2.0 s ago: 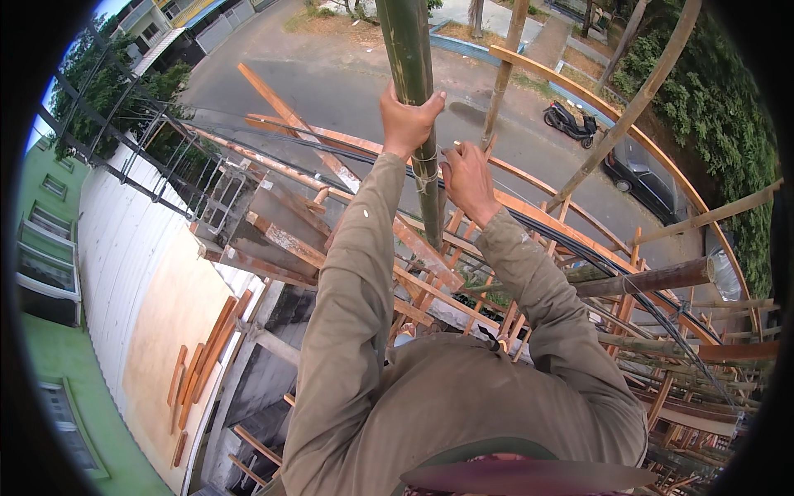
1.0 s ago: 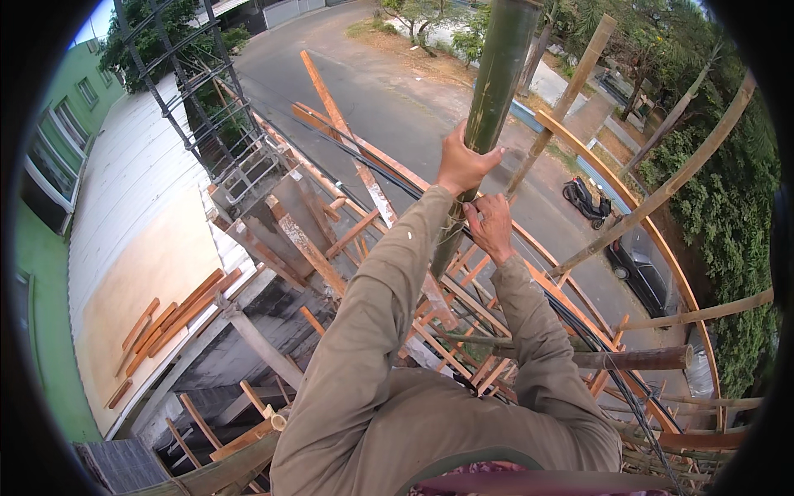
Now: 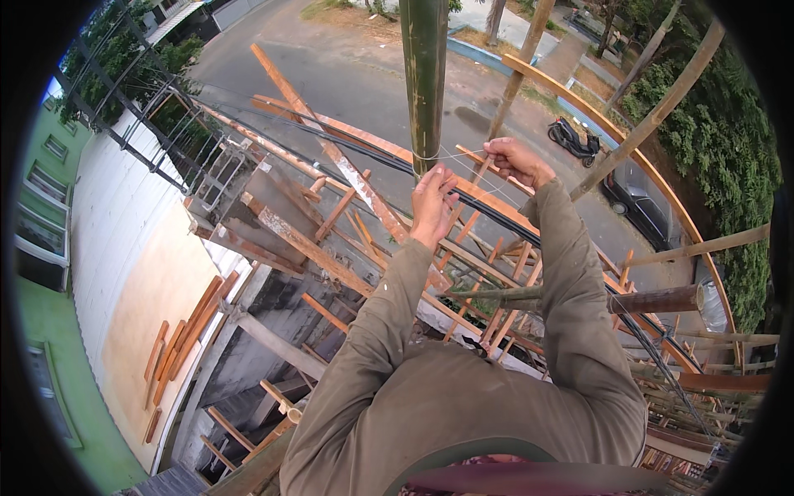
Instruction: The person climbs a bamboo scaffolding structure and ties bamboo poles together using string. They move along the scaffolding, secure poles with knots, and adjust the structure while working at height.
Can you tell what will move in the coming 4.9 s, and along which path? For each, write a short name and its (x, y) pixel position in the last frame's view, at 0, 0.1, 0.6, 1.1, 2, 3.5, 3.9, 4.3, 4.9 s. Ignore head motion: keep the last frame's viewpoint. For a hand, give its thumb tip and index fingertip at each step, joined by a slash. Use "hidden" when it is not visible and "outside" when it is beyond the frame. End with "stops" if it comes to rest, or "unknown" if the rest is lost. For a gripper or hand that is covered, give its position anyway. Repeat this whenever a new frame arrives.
thin white string: (464, 157) (469, 156) (452, 145) (437, 159) (441, 156) (459, 167) (463, 155) (468, 177) (466, 165)
left hand: (440, 170)/(442, 166) (438, 162)/(442, 159) (436, 156)/(440, 156) (438, 157)/(440, 156) (457, 155)/(473, 149) (442, 158)/(443, 151) (427, 155)/(434, 155) (421, 157)/(428, 154) (414, 157)/(424, 155)
right hand: (487, 144)/(492, 154) (499, 127)/(502, 140) (456, 90)/(460, 97) (441, 83)/(447, 92) (439, 79)/(437, 84) (497, 155)/(498, 174) (508, 138)/(499, 148) (487, 193)/(491, 199) (492, 176)/(507, 193)

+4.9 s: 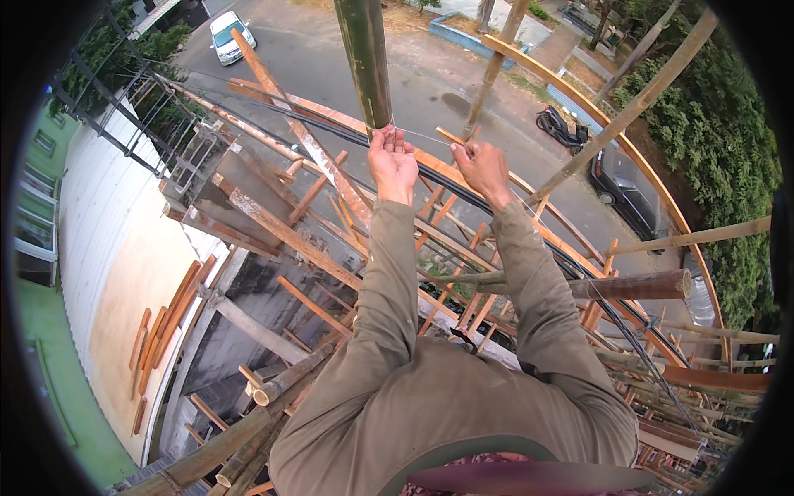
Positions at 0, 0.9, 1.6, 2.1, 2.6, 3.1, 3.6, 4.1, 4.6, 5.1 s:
thin white string: (426, 136) (431, 161) (401, 129) (413, 110) (402, 132) (396, 129) (393, 132) (372, 129) (384, 134) (383, 132)
left hand: (372, 130)/(382, 128) (382, 128)/(389, 130) (387, 128)/(391, 132) (390, 128)/(395, 131) (392, 127)/(398, 127) (390, 132)/(393, 131) (384, 130)/(389, 137) (363, 101)/(337, 100) (395, 48)/(369, 34) (398, 51)/(375, 38)
right hand: (453, 148)/(471, 166) (443, 174)/(451, 173) (412, 128)/(408, 126) (440, 83)/(443, 79) (400, 121)/(404, 127) (402, 119)/(401, 126) (393, 113)/(394, 123) (386, 110)/(387, 121) (389, 147)/(382, 142) (400, 133)/(393, 135)

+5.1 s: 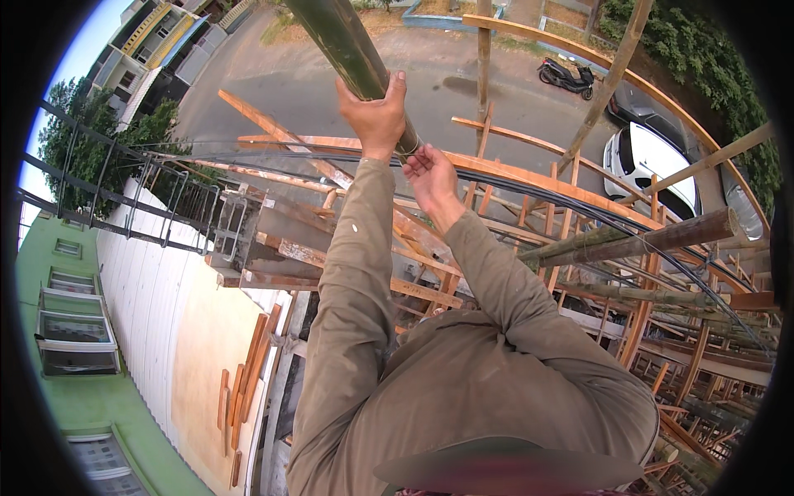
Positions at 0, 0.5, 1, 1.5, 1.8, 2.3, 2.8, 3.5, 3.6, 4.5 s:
thin white string: (411, 151) (415, 157) (444, 166) (440, 126) (436, 120) (443, 127) (428, 163) (438, 170) (442, 165) (442, 160)
left hand: (400, 72)/(372, 67) (404, 72)/(375, 68) (404, 73)/(375, 72) (400, 73)/(370, 68) (399, 73)/(369, 68) (395, 72)/(366, 68) (400, 72)/(370, 69) (405, 73)/(375, 70) (399, 85)/(372, 82) (456, 171)/(459, 174)
right hand: (428, 147)/(421, 151) (425, 156)/(419, 158) (471, 162)/(495, 175) (457, 117)/(483, 128) (447, 106)/(475, 120) (457, 130)/(484, 142) (439, 173)/(444, 198) (456, 167)/(450, 178) (458, 157)/(451, 168) (444, 165)/(441, 168)

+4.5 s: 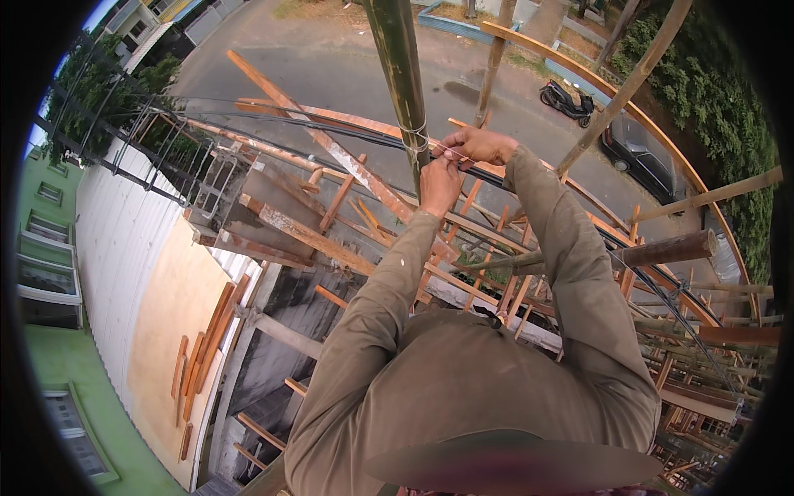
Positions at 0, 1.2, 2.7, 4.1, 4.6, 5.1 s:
thin white string: (442, 146) (437, 111) (427, 119) (435, 151) (499, 182) (458, 184)
left hand: (453, 158)/(455, 162) (431, 85)/(415, 82) (430, 87)/(415, 83) (423, 93)/(415, 93) (419, 87)/(412, 79) (400, 81)/(383, 73)
right hand: (443, 151)/(439, 154) (444, 101)/(457, 106) (433, 116)/(453, 120) (453, 141)/(464, 159) (496, 174)/(505, 153) (474, 213)/(471, 213)

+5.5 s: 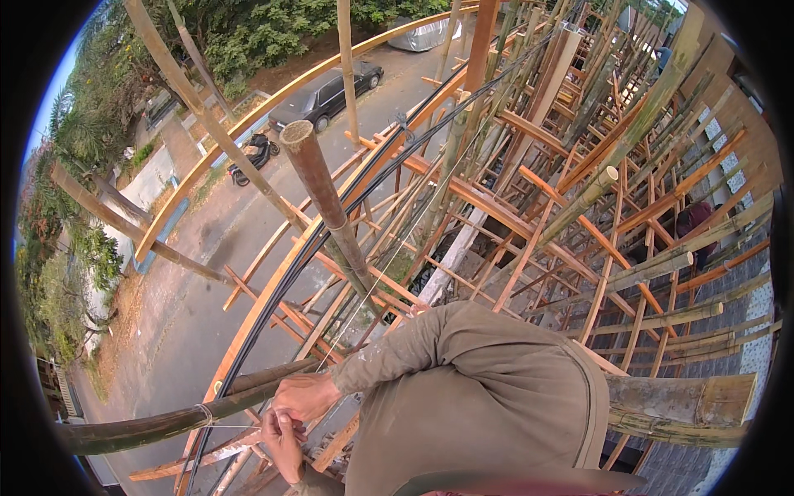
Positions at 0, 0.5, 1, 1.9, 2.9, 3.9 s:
thin white string: (320, 367) (333, 337) (379, 293) (395, 245) (424, 144) (425, 152)
left hand: (271, 416)/(275, 412) (277, 404)/(283, 421) (297, 407)/(300, 419) (355, 333)/(349, 326) (423, 125)/(421, 128) (425, 108)/(422, 115)
right hand: (287, 419)/(294, 413) (376, 292)/(378, 287) (431, 200)/(447, 202) (433, 172)/(434, 169) (392, 174)/(389, 167) (399, 186)/(400, 183)

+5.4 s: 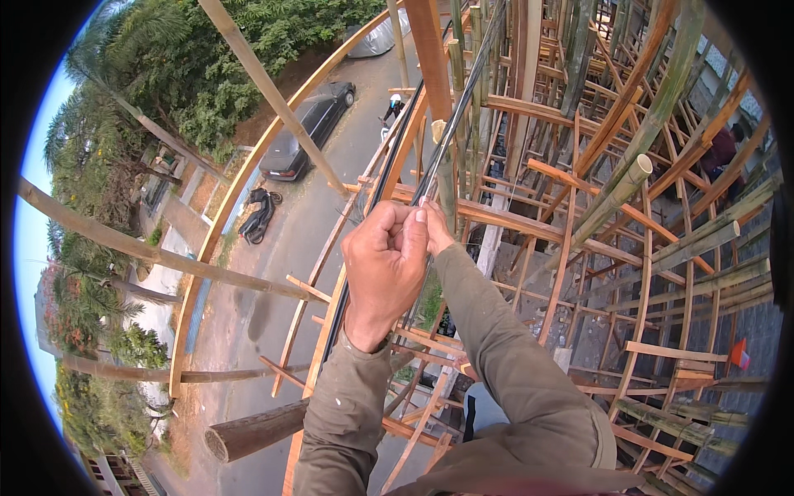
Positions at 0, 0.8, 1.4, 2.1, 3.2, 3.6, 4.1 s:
thin white string: (428, 198) (353, 494) outside outside outside outside outside
left hand: (416, 213)/(414, 225) outside outside outside outside outside outside
right hand: (425, 196)/(419, 197) (368, 450)/(347, 448) (327, 474)/(325, 477) outside outside outside outside

